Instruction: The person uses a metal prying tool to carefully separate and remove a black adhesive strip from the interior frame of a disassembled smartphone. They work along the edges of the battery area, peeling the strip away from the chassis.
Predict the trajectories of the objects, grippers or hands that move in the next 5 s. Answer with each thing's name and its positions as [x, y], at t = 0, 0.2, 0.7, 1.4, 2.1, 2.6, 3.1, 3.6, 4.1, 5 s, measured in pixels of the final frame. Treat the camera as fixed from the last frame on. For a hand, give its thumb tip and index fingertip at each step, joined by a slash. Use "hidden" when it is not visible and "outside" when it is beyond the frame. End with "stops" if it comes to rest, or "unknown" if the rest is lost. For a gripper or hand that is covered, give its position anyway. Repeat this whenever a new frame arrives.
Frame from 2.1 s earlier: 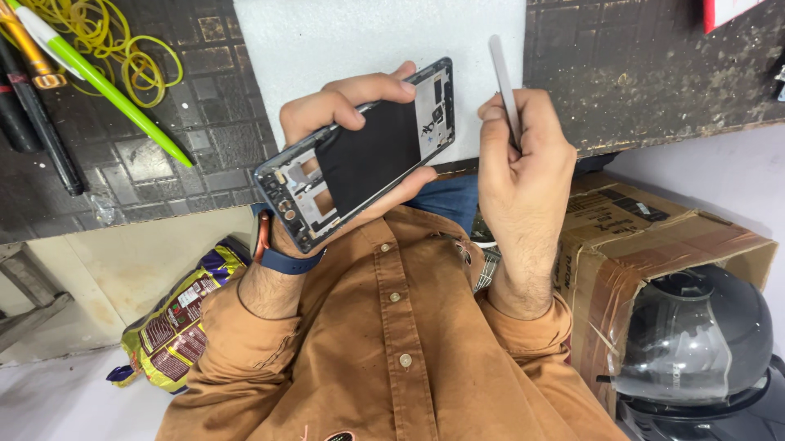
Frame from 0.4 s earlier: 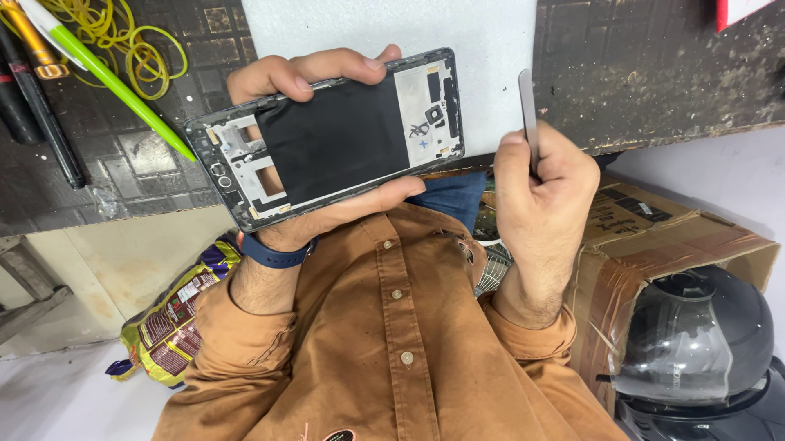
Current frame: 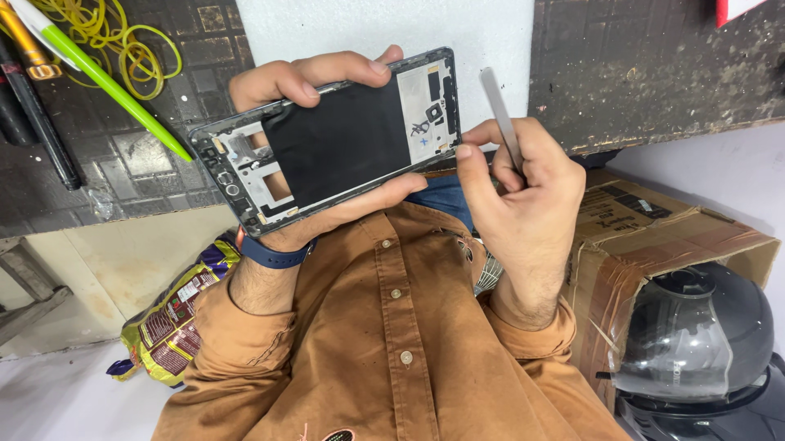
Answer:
disassembled smartphone frame: [334, 141] [338, 144] [366, 153] [360, 152] [353, 155] [363, 163] [382, 172] [380, 174] [381, 192] [335, 197]
metal tweezers (prying tool): [507, 130] [493, 123] [467, 112] [484, 116] [557, 98] [513, 118] [484, 119] [467, 120] [477, 150] [514, 160]
left hand: [419, 183]/[316, 95] [426, 179]/[328, 100] [439, 174]/[361, 115] [438, 179]/[353, 109] [437, 185]/[342, 108] [441, 193]/[357, 120] [450, 192]/[382, 137] [448, 194]/[382, 142] [446, 209]/[379, 160] [415, 262]/[312, 154]
right hand: [464, 146]/[470, 140] [467, 140]/[473, 138] [455, 128]/[471, 128] [474, 128]/[477, 125] [549, 135]/[539, 153] [473, 137]/[477, 130] [469, 139]/[479, 134] [465, 138]/[475, 138] [464, 157]/[477, 149] [491, 149]/[488, 146]

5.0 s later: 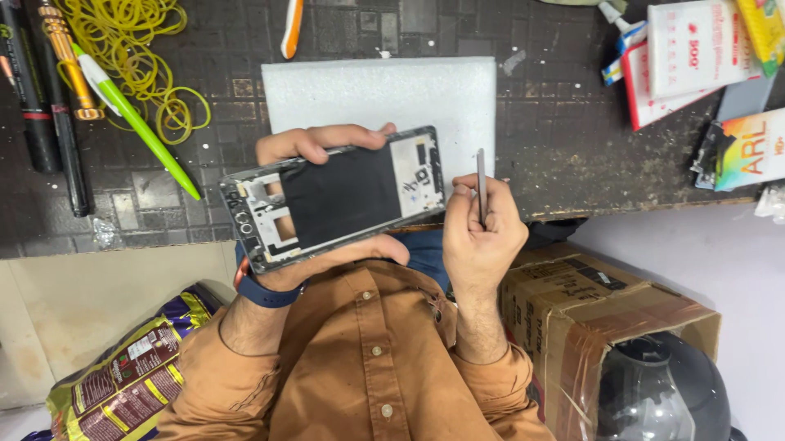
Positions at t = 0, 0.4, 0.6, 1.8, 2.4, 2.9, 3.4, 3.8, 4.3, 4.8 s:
disassembled smartphone frame: [336, 198] [303, 193] [297, 209] [366, 226] [373, 236] [363, 216] [326, 209] [358, 197] [353, 199] [342, 205]
metal tweezers (prying tool): [482, 196] [452, 185] [482, 182] [479, 148] [472, 158] [509, 136] [453, 160] [430, 150] [420, 144] [423, 151]
left hand: [399, 262]/[322, 160] [353, 256]/[295, 159] [351, 266]/[289, 178] [415, 255]/[364, 201] [420, 263]/[378, 211] [419, 244]/[362, 190] [390, 236]/[315, 180] [413, 213]/[353, 173] [402, 217]/[351, 180] [391, 225]/[335, 185]
right hand: [463, 186]/[460, 184] [434, 179]/[430, 182] [464, 180]/[453, 179] [446, 157]/[447, 152] [448, 166]/[449, 162] [488, 154]/[482, 154] [429, 169]/[431, 162] [423, 159]/[432, 150] [414, 161]/[421, 156] [413, 170]/[418, 166]

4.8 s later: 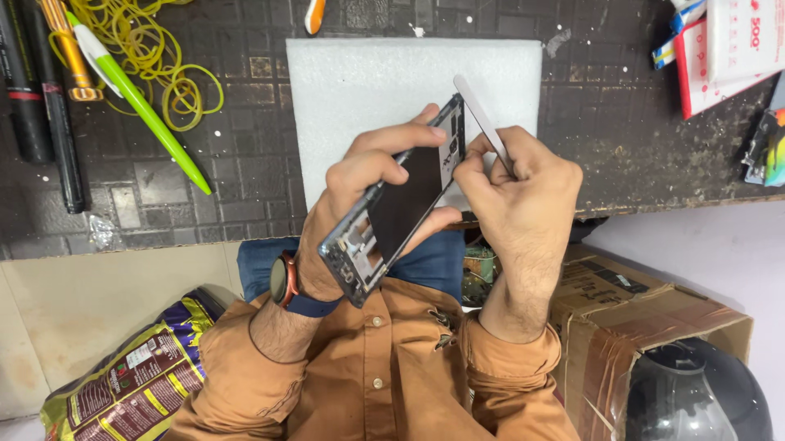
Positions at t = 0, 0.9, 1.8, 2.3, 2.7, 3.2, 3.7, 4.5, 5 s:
disassembled smartphone frame: [397, 200] [392, 198] [388, 166] [403, 159] [392, 139] [384, 131] stops
metal tweezers (prying tool): [491, 132] [541, 157] [584, 114] [608, 97] [601, 137] [533, 196] [532, 194] [503, 208] [496, 208]
left hand: [459, 227]/[395, 170] [468, 228]/[389, 159] [464, 202]/[389, 124] [477, 190]/[406, 115] [462, 165]/[397, 89] [456, 160]/[391, 77] [456, 155]/[392, 75] [457, 157]/[392, 89] [453, 156]/[388, 87]
right hand: [476, 157]/[482, 153] [488, 170]/[498, 164] [579, 138]/[542, 151] [575, 128]/[573, 120] [541, 136]/[568, 125] [493, 169]/[517, 170] [493, 164]/[519, 166] [473, 165]/[497, 178] [472, 159]/[490, 176]

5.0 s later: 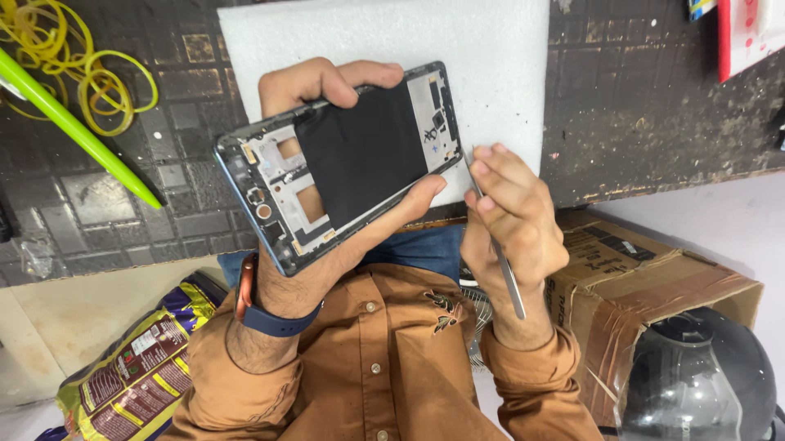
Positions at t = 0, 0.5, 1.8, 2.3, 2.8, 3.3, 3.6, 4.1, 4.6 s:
disassembled smartphone frame: [347, 164] [350, 164] [348, 181] [349, 186] [347, 188] [359, 205] [352, 199] [343, 193] [341, 202]
metal tweezers (prying tool): [495, 238] [501, 231] [489, 210] [496, 207] [493, 190] [512, 191] [569, 165] [550, 155] [526, 163]
left hand: [440, 184]/[345, 109] [441, 185]/[349, 108] [441, 206]/[348, 115] [443, 209]/[348, 129] [443, 214]/[347, 133] [445, 231]/[363, 147] [444, 225]/[355, 145] [431, 214]/[343, 138] [426, 229]/[342, 154]
right hand: [465, 174]/[488, 200] [470, 168]/[484, 188] [475, 150]/[480, 171] [473, 143]/[484, 165] [471, 125]/[473, 151] [481, 125]/[499, 149] [495, 119]/[520, 119] [476, 119]/[488, 125] [465, 114]/[474, 121]

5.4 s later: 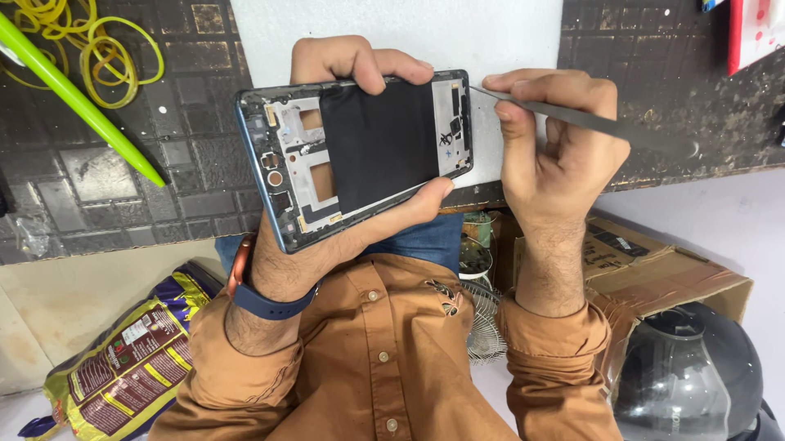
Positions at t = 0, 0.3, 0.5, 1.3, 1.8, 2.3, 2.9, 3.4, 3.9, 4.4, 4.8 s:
disassembled smartphone frame: [363, 156] [364, 155] [363, 154] [383, 178] [391, 190] [389, 189] [390, 182] [371, 193] [389, 199] [388, 196] [383, 174]
metal tweezers (prying tool): [574, 118] [570, 119] [529, 154] [544, 133] [524, 134] [492, 118] [668, 124] [623, 127] [572, 110] [561, 96] [642, 92]
left hand: [450, 183]/[372, 100] [445, 186]/[367, 100] [446, 182]/[370, 96] [446, 214]/[383, 148] [458, 251]/[398, 202] [456, 242]/[390, 198] [465, 238]/[399, 185] [489, 248]/[416, 187] [487, 248]/[426, 201] [482, 240]/[417, 186] [488, 213]/[453, 101]
right hand: [503, 92]/[533, 88] [496, 94]/[528, 90] [480, 99]/[509, 108] [500, 97]/[518, 98] [496, 128]/[506, 121] [480, 118]/[501, 112] [608, 117]/[572, 136] [550, 124]/[550, 120] [526, 130]/[539, 130] [521, 114]/[532, 114] [602, 117]/[610, 89]

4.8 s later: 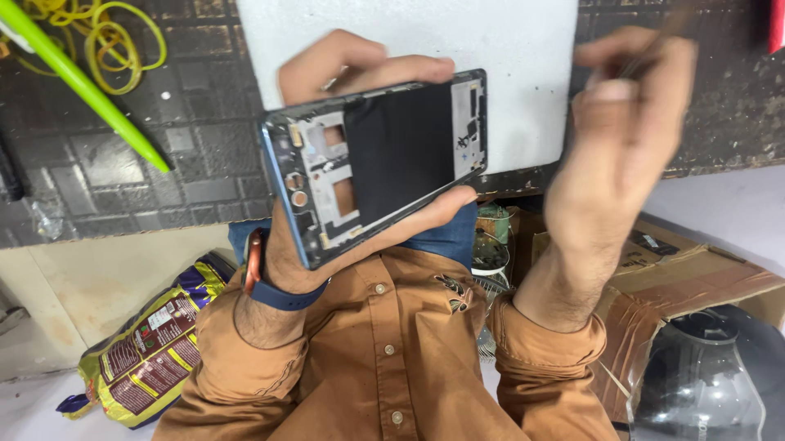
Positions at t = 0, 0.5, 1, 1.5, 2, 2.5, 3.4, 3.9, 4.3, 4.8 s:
disassembled smartphone frame: [380, 160] [379, 145] [389, 106] stops
metal tweezers (prying tool): [640, 59] [538, 104] [586, 72] [635, 119] [558, 146] [532, 173] [517, 121] [519, 132] [528, 110] [653, 26]
left hand: [467, 195]/[411, 66] [494, 195]/[416, 20] [408, 113]/outside [497, 102]/outside [472, 81]/outside [460, 92]/outside [463, 101]/outside [462, 99]/outside [467, 110]/outside [467, 111]/outside
right hand: [595, 89]/[607, 57] [490, 188]/[522, 64] [525, 148]/[560, 36] [571, 59]/[612, 61] [522, 92]/[548, 102] [504, 119]/[526, 130] [504, 61]/[501, 78] [503, 68]/[501, 89] [506, 44]/[508, 61] [592, 25]/[607, 22]

